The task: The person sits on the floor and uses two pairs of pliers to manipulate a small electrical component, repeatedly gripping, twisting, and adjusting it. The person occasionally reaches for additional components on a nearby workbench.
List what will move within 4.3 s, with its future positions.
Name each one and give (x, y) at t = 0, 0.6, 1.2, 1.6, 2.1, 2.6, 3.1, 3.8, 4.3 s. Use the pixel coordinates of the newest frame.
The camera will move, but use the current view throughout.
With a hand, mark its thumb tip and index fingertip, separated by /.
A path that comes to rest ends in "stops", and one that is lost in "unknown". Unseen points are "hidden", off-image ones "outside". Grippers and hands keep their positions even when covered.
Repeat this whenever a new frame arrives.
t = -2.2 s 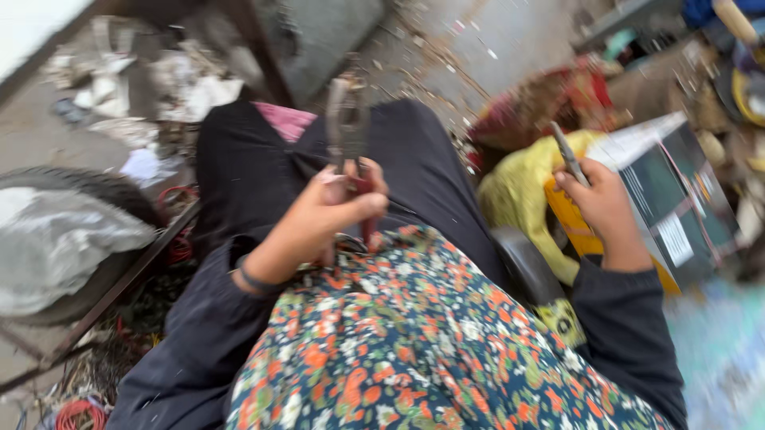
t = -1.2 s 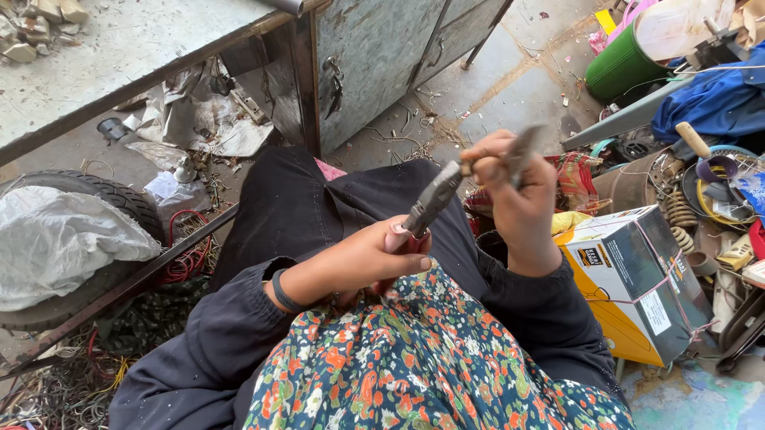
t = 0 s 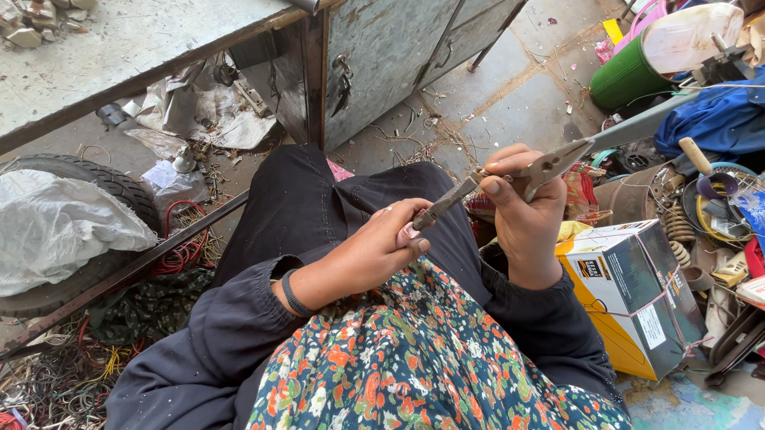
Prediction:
combination pliers with red-pink handles: (433, 213) (429, 211) (422, 212) (415, 210) (403, 201) (413, 228) (416, 245) (413, 285) (409, 298)
grey metal long-nose pliers: (544, 170) (544, 188) (537, 200) (513, 153) (507, 177) (490, 236) (484, 247) (485, 293) (481, 308)
small metal electrical component: (480, 174) (479, 179) (473, 190) (459, 184) (429, 167) (441, 201) (454, 228) hidden hidden
left hand: (427, 245)/(432, 209) (429, 242)/(427, 208) (413, 232)/(418, 203) (419, 230)/(415, 209) (416, 232)/(416, 229) (416, 265)/(418, 259) (419, 279)/(418, 272) (412, 308)/(420, 295) (399, 318)/(413, 312)
right hand: (485, 184)/(498, 169) (477, 196)/(493, 179) (484, 209)/(492, 183) (535, 153)/(476, 145) (493, 197)/(474, 160) (478, 259)/(467, 205) (494, 266)/(468, 234) (476, 318)/(441, 274) (496, 315)/(437, 271)

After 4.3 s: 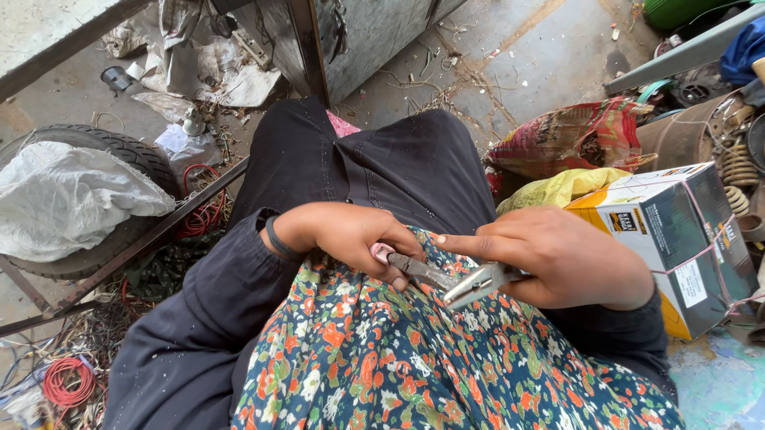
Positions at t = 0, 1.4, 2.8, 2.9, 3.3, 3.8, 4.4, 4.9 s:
combination pliers with red-pink handles: (411, 268) (370, 146) (385, 177) (387, 179) (385, 182) (387, 196) (392, 207) (393, 207)
grey metal long-nose pliers: (488, 278) (484, 216) (469, 214) (467, 216) (466, 217) (466, 224) stops
small metal electrical component: hidden (434, 137) (449, 179) (451, 181) (445, 186) hidden hidden hidden
left hand: (400, 289)/(416, 281) (362, 166)/(356, 136) (351, 185)/(364, 158) (354, 186)/(367, 160) (359, 193)/(369, 164) (364, 202)/(378, 172) (377, 218)/(389, 187) (379, 219)/(383, 194)
right hand: (505, 286)/(439, 240) (482, 250)/(470, 212) (450, 272)/(449, 214) (445, 275)/(445, 213) (444, 281)/(447, 213) (442, 282)/(453, 216) (442, 284)/(450, 214) (463, 244)/(461, 223)

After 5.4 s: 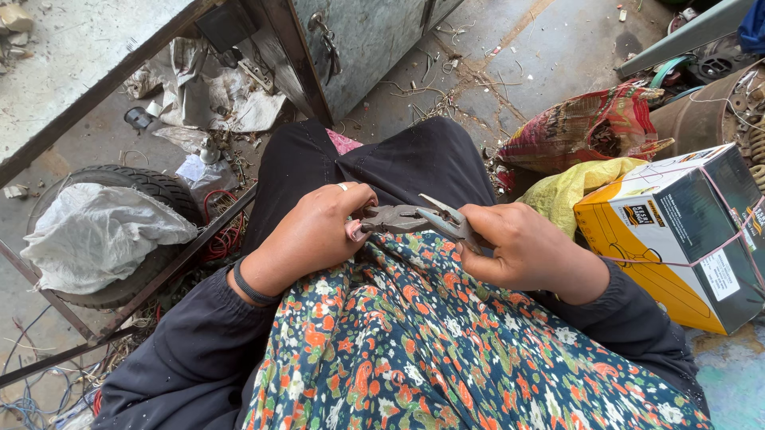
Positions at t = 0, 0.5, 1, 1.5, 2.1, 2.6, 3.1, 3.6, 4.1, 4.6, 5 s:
combination pliers with red-pink handles: (385, 219) (390, 225) (389, 226) (390, 212) (402, 225) (403, 230) (369, 196) (344, 175) (369, 211) (381, 246) (383, 234)
grey metal long-nose pliers: (460, 229) (466, 231) (465, 231) (467, 214) (487, 198) (484, 207) (441, 199) (420, 276) (490, 201) (450, 216) (463, 192)
small metal electrical component: hidden hidden hidden (440, 210) (456, 213) (455, 219) (416, 184) (389, 156) (420, 191) (434, 233) (433, 213)
left hand: (362, 223)/(368, 204) (359, 226)/(364, 213) (360, 226)/(368, 216) (360, 218)/(368, 200) (395, 247)/(390, 222) (396, 253)/(396, 229) (359, 219)/(358, 185) (338, 194)/(332, 164) (366, 234)/(359, 217) (376, 278)/(384, 264) (376, 268)/(386, 257)
right hand: (462, 252)/(466, 235) (474, 255)/(484, 240) (474, 256)/(475, 239) (468, 242)/(468, 216) (452, 229)/(446, 200) (453, 232)/(448, 204) (445, 230)/(430, 199) (423, 299)/(394, 292) (482, 227)/(447, 210) (446, 230)/(422, 204) (466, 205)/(442, 204)

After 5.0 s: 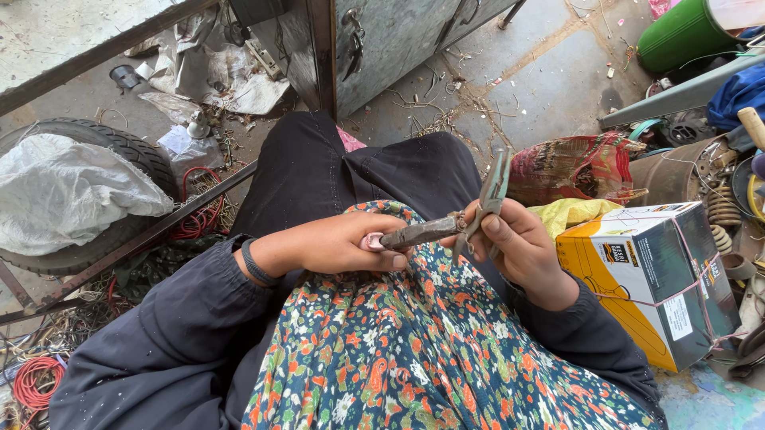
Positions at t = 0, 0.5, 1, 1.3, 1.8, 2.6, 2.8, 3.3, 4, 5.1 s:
combination pliers with red-pink handles: (409, 235) (408, 246) (409, 258) (396, 245) (363, 195) (353, 187) (352, 185) (354, 194) (354, 207) (398, 231)
grey metal long-nose pliers: (489, 205) (493, 243) (490, 262) (489, 258) (465, 251) (446, 245) (440, 247) (435, 263) (444, 263) (497, 223)
small metal electrical component: (461, 221) (461, 239) (461, 259) (448, 243) (420, 206) (411, 204) (410, 204) (412, 219) (409, 233) (453, 230)
left hand: (401, 267)/(408, 258) (401, 277)/(405, 268) (400, 286)/(400, 274) (392, 274)/(396, 258) (330, 201)/(349, 167) (319, 177)/(333, 143) (322, 176)/(330, 143) (319, 183)/(332, 146) (316, 201)/(333, 170) (386, 248)/(388, 223)
right hand: (490, 218)/(466, 214) (511, 255)/(475, 248) (510, 274)/(477, 257) (513, 270)/(479, 257) (487, 264)/(454, 251) (468, 257)/(437, 242) (464, 262)/(423, 246) (457, 266)/(418, 305) (454, 275)/(452, 303) (453, 268)/(448, 215)

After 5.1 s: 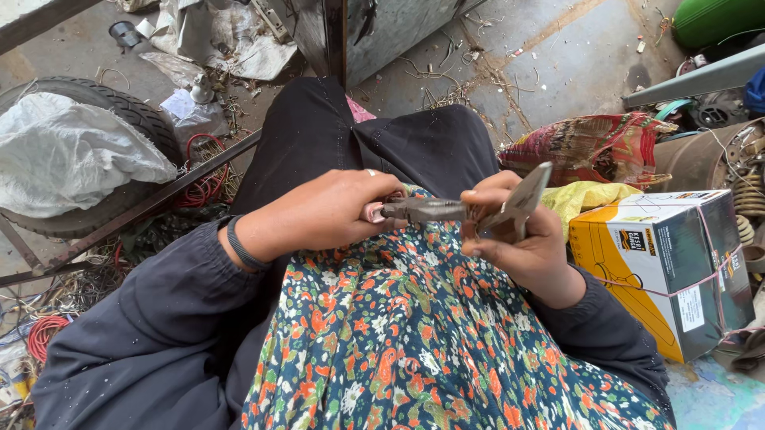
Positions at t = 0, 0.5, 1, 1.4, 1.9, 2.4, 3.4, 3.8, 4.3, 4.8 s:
combination pliers with red-pink handles: (411, 210) (418, 210) (417, 209) (411, 205) (402, 210) (395, 232) (403, 227) (406, 227) stops
grey metal long-nose pliers: (518, 208) (523, 197) (513, 207) (501, 184) (478, 222) (464, 241) (486, 242) (478, 247) (498, 238) (500, 236)
small metal electrical component: (470, 213) (476, 202) (473, 201) (466, 192) (456, 200) (453, 232) (457, 232) (462, 231) (466, 230) (468, 228)
left hand: (398, 227)/(401, 202) (406, 239)/(426, 188) (412, 230)/(407, 212) (409, 224)/(402, 211) (394, 232)/(386, 222) (382, 252)/(374, 242) (390, 246)/(386, 227) (392, 250)/(389, 231) (392, 254)/(393, 231) (397, 255)/(414, 219)
right hand: (468, 252)/(466, 197) (478, 241)/(474, 188) (481, 244)/(474, 184) (515, 208)/(464, 176) (471, 244)/(458, 206) (464, 279)/(446, 235) (455, 267)/(461, 218) (453, 258)/(456, 220) (459, 245)/(457, 218) (458, 242)/(457, 214)

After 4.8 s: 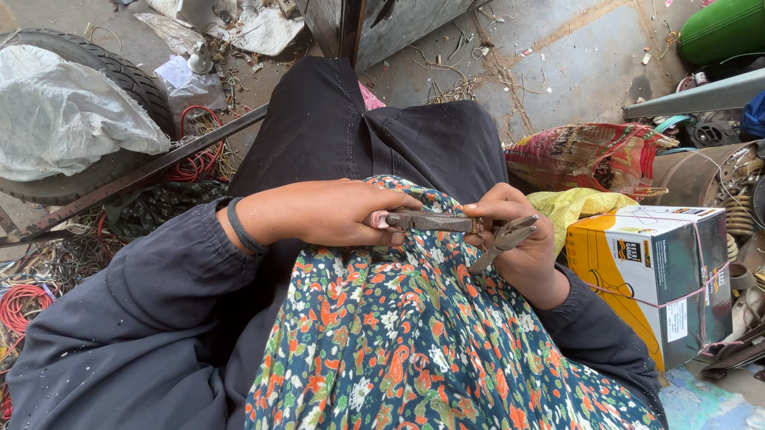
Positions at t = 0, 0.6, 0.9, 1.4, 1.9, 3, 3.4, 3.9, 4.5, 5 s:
combination pliers with red-pink handles: (418, 220) (408, 188) (396, 181) (397, 189) (395, 182) (403, 185) (405, 193) (409, 213) (405, 234) (390, 236)
grey metal long-nose pliers: (509, 235) (495, 222) (477, 214) (463, 222) (457, 222) (473, 202) (475, 206) (477, 220) (481, 242) (463, 250)
small metal electrical component: (477, 225) (467, 192) (454, 194) (451, 210) (443, 204) (452, 197) (455, 203) (460, 219) (461, 242) (447, 244)
left hand: (403, 247)/(420, 211) (381, 198)/(392, 178) (359, 179)/(381, 158) (362, 179)/(385, 160) (358, 169)/(381, 141) (368, 184)/(386, 163) (371, 193)/(392, 172) (381, 209)/(396, 199) (393, 253)/(381, 247) (364, 261)/(363, 260)
right hand: (465, 238)/(468, 209) (468, 237)/(490, 196) (459, 240)/(476, 204) (450, 246)/(465, 213) (470, 242)/(464, 212) (477, 211)/(476, 176) (480, 214)/(480, 183) (485, 222)/(476, 195) (473, 215)/(473, 201) (469, 205)/(455, 193)

